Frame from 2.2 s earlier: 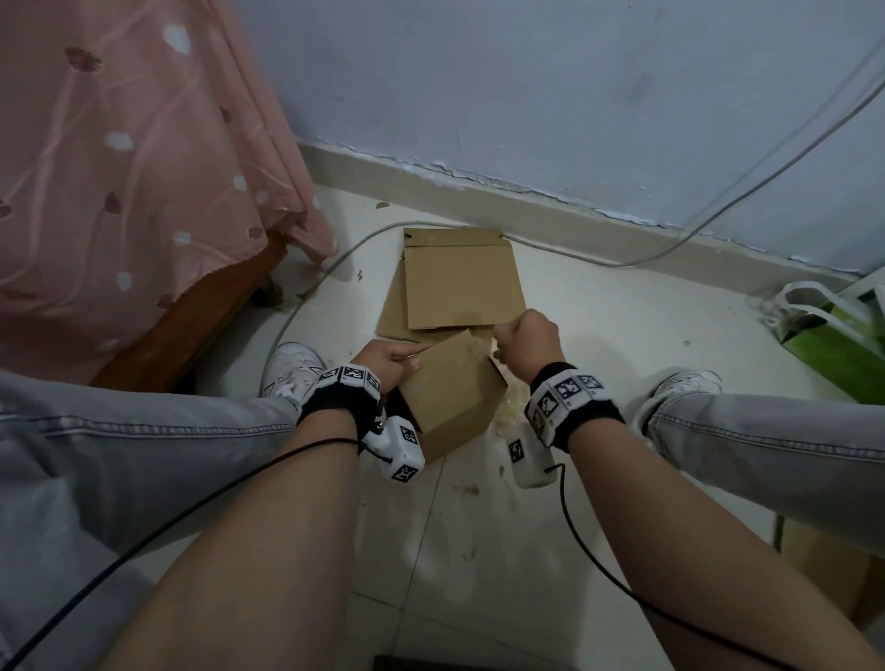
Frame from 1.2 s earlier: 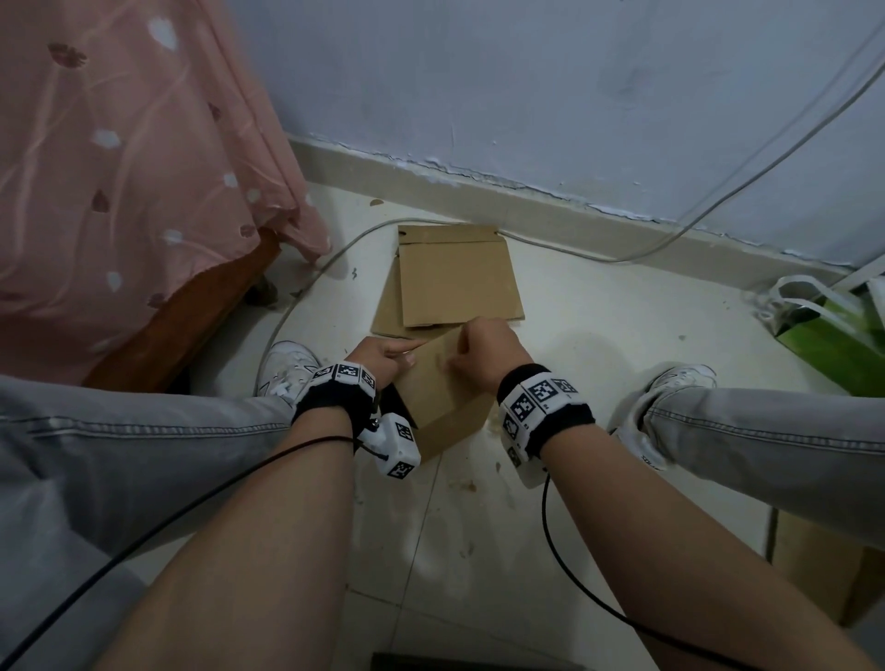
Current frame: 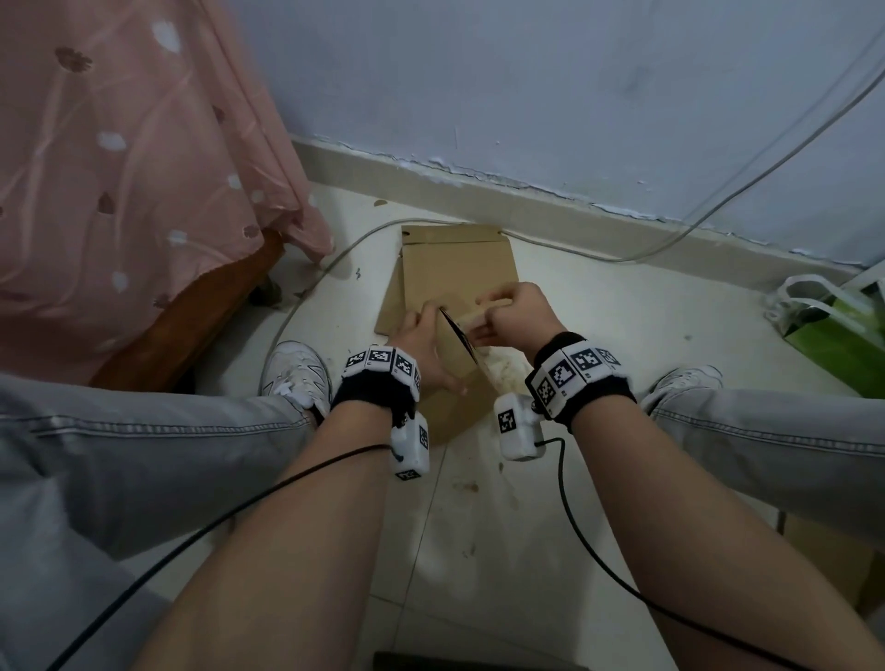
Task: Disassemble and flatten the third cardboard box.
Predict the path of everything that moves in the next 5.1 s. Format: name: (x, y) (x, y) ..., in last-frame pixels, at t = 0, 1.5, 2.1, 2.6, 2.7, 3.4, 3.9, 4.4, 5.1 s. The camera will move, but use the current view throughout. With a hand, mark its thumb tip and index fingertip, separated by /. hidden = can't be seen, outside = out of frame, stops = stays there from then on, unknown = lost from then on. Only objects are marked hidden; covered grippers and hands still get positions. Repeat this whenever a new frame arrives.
small brown cardboard box: (451, 376) (450, 391) (437, 390) (427, 400) (430, 396) (452, 388) (444, 371) (427, 368) (436, 360)
strip of clear packing tape: (478, 315) (476, 350) (531, 340) (561, 347) (548, 334) (489, 344) (489, 332) (536, 351) (511, 373)
left hand: (463, 392)/(446, 306) (415, 418)/(418, 347) (388, 424)/(385, 352) (366, 433)/(369, 362) (378, 423)/(374, 356) (426, 420)/(417, 353) (422, 415)/(415, 339) (400, 411)/(381, 337) (416, 400)/(391, 331)
right hand: (496, 320)/(478, 309) (500, 336)/(491, 348) (574, 337)/(560, 331) (597, 345)/(593, 344) (571, 327)/(563, 332) (485, 345)/(497, 347) (482, 335)/(493, 342) (544, 352)/(549, 348) (525, 379)/(523, 375)

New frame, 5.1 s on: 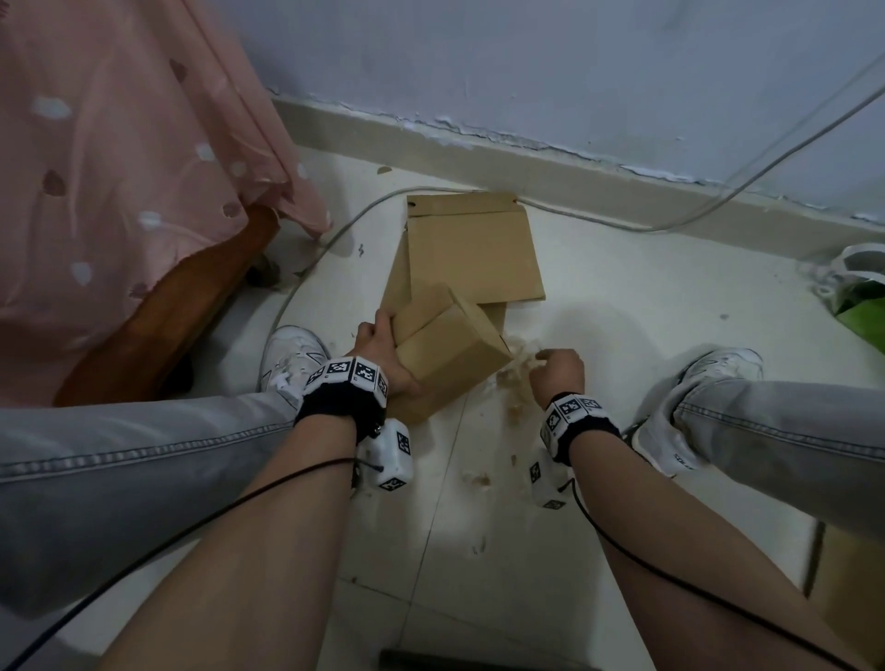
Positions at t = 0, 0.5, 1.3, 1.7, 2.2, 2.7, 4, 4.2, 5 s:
small brown cardboard box: (442, 349) (445, 348) (431, 321) (447, 325) (447, 375) (449, 378) (459, 358) (477, 338) (454, 330)
left hand: (420, 393)/(393, 317) (422, 392)/(395, 316) (444, 343)/(378, 302) (451, 340)/(411, 284) (409, 349)/(404, 350) (434, 337)/(439, 337) (380, 353)/(373, 356) (455, 358)/(407, 310) (407, 310)/(381, 309)
right hand: (541, 367)/(539, 362) (513, 372)/(515, 372) (417, 271)/(441, 311) (443, 303)/(464, 322) (488, 368)/(488, 368) (489, 341)/(492, 332) (539, 327)/(543, 337) (550, 313)/(552, 325) (514, 337)/(507, 343)

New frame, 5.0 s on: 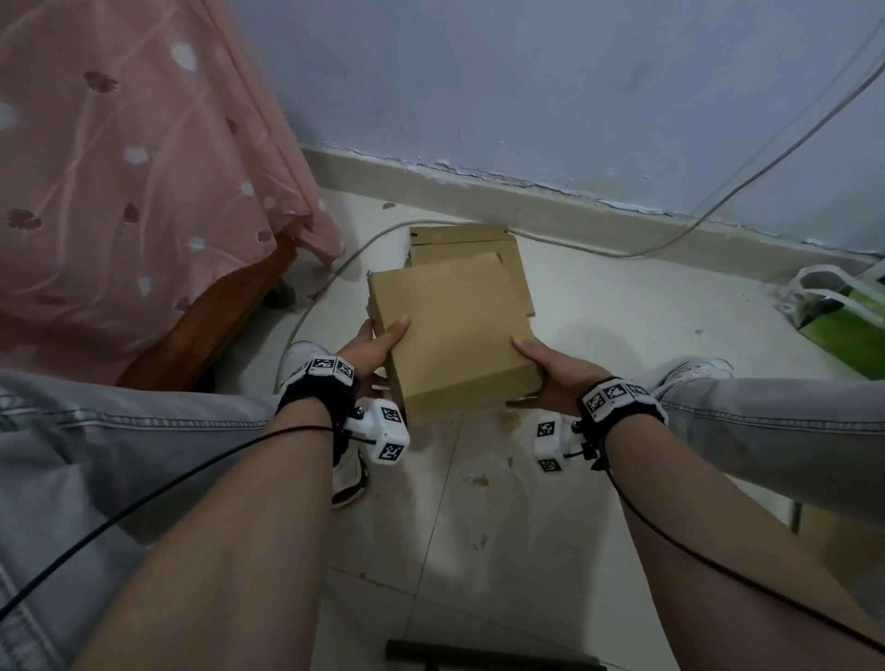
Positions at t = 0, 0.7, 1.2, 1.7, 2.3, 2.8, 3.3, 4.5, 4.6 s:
small brown cardboard box: (454, 336) (440, 363) (433, 374) (440, 375) (439, 377) (441, 371) (449, 376) (450, 332) (444, 317)
left hand: (414, 317)/(390, 320) (420, 346)/(393, 374) (402, 351)/(383, 376) (391, 365)/(373, 376) (403, 383)/(390, 384) (406, 363)/(389, 366) (370, 341)/(367, 348) (421, 332)/(407, 329) (408, 328)/(406, 325)
right hand: (506, 340)/(501, 349) (468, 374)/(499, 381) (463, 332)/(476, 337) (470, 315)/(496, 337) (456, 362)/(480, 358) (481, 341)/(490, 354) (522, 331)/(519, 348) (517, 313)/(527, 332) (511, 324)/(535, 346)

